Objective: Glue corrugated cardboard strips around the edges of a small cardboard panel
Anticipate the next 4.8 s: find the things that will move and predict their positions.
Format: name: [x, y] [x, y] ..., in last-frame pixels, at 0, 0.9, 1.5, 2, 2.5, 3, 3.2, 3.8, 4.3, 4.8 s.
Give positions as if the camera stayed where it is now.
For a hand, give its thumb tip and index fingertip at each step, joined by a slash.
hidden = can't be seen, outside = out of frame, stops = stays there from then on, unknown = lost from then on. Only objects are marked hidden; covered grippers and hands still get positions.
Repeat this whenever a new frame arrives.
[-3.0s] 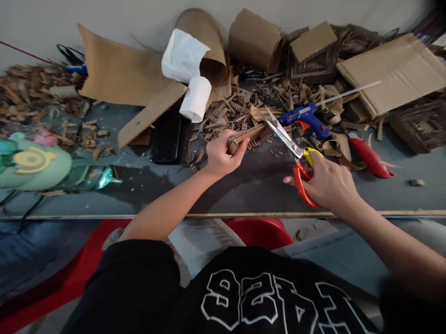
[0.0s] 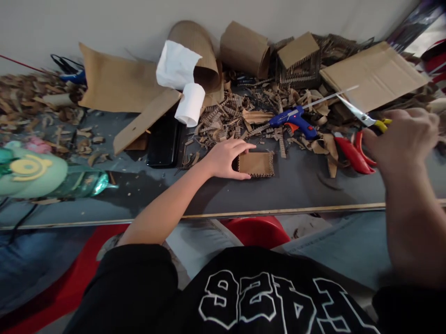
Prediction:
long corrugated cardboard strip: hidden hidden [285, 100] [272, 133] [266, 133] [262, 129] [258, 137] [255, 134] stops
left hand: [249, 176]/[255, 147] [251, 177]/[252, 144] [226, 133]/[226, 123] [241, 138]/[240, 130] [246, 140]/[243, 134] [251, 133]/[247, 123] [251, 138]/[248, 132] [249, 137]/[245, 133] [249, 137]/[245, 134] [247, 136]/[248, 128]

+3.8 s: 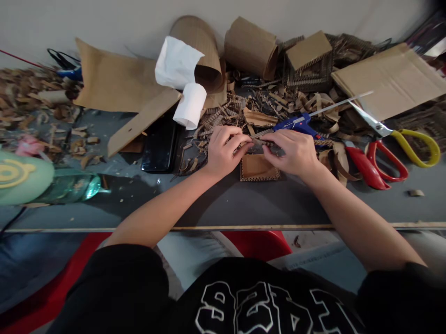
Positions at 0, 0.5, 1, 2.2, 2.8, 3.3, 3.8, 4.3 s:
left hand: [252, 144]/[248, 139] [252, 145]/[248, 140] [250, 144]/[251, 134] [252, 152]/[257, 146] [252, 153]/[255, 147] [247, 149]/[251, 150] [253, 153]/[252, 143] [253, 150]/[252, 144]
right hand: [266, 146]/[259, 140] [264, 145]/[258, 140] [263, 145]/[261, 139] [259, 153]/[257, 151] [260, 152]/[254, 148] [260, 150]/[258, 148] [260, 151]/[256, 145] [261, 150]/[255, 146]

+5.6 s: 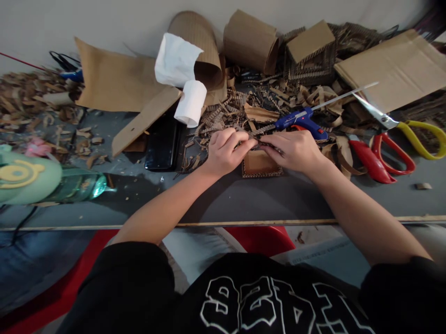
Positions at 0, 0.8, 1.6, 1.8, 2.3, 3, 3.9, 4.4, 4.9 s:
left hand: [251, 146]/[253, 142] [255, 149]/[258, 145] [255, 151]/[250, 143] [257, 153]/[246, 141] [254, 147]/[247, 144] [255, 149]/[248, 144] [256, 151]/[249, 144] [232, 130]/[231, 115] [256, 148]/[255, 141]

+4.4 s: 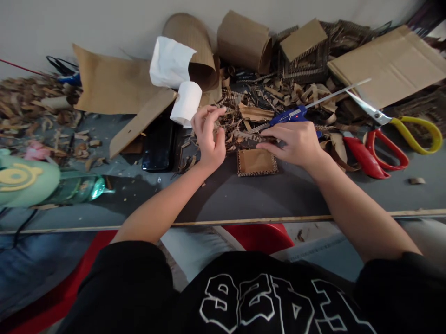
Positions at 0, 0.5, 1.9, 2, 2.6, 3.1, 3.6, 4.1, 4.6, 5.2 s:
left hand: [226, 129]/[226, 115] [251, 146]/[249, 140] [243, 134]/[240, 131] [243, 133]/[239, 132] [243, 135]/[242, 135] [248, 145]/[250, 139] [247, 146]/[253, 144] [248, 148]/[251, 147] [248, 148]/[250, 142] [245, 144]/[242, 143]
right hand: [258, 143]/[258, 136] [257, 145]/[253, 140] [259, 140]/[255, 135] [259, 139]/[254, 135] [256, 142]/[256, 139] [257, 142]/[254, 140] [257, 143]/[256, 143] [257, 145]/[260, 148] [258, 144]/[255, 142] [259, 139]/[256, 139]

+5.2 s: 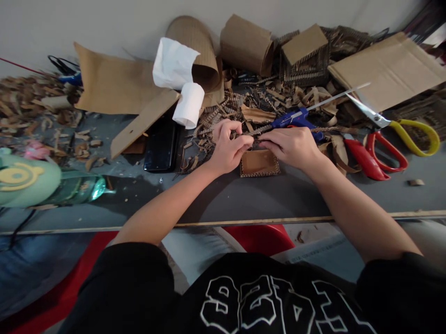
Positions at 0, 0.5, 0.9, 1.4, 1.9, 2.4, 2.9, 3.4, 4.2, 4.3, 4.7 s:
long corrugated cardboard strip: [257, 136] [257, 136] [256, 137] [256, 134] [256, 136] [256, 136] [258, 145] [263, 153] [258, 138] [261, 145] [266, 149]
blue hot glue gun with glue stick: [294, 119] [294, 119] [294, 119] [294, 119] [294, 119] [294, 119] [294, 119] [295, 114] [292, 106] [292, 108] [310, 87]
left hand: [248, 146]/[245, 144] [241, 147]/[241, 144] [244, 140]/[244, 126] [241, 133]/[242, 130] [248, 137]/[245, 133] [251, 142]/[242, 129] [254, 149]/[250, 142] [258, 160]/[256, 150] [246, 135]/[236, 125] [247, 135]/[239, 128] [251, 144]/[242, 130]
right hand: [262, 141]/[258, 140] [265, 137]/[262, 135] [263, 140]/[260, 137] [267, 137]/[263, 132] [266, 139]/[264, 133] [263, 140]/[261, 138] [290, 116]/[299, 115] [288, 122]/[304, 117] [288, 117]/[301, 107] [287, 117]/[301, 107] [305, 102]/[317, 95]

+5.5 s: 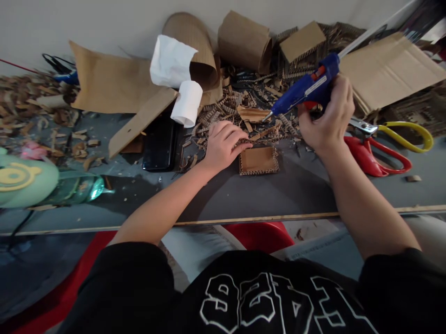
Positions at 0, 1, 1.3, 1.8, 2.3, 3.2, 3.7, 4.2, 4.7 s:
long corrugated cardboard strip: [259, 135] [255, 138] [255, 138] [255, 137] [257, 138] [251, 140] [251, 140] [251, 140] [261, 144]
blue hot glue gun with glue stick: [310, 88] [292, 106] [291, 109] [288, 111] [295, 102] [283, 132] [286, 135] [305, 103] [297, 99]
left hand: [253, 148]/[244, 139] [253, 150]/[244, 139] [253, 151]/[244, 139] [252, 150]/[244, 139] [252, 151]/[242, 139] [330, 57]/[297, 85] [314, 57]/[305, 75] [276, 100]/[277, 88] [247, 161]/[246, 145]
right hand: [300, 109]/[315, 84] [285, 122]/[297, 101] [284, 122]/[293, 99] [289, 117]/[288, 99] [287, 118]/[298, 102] [282, 136]/[291, 125] [280, 136]/[287, 126] [292, 113]/[306, 106] [289, 114]/[302, 103]

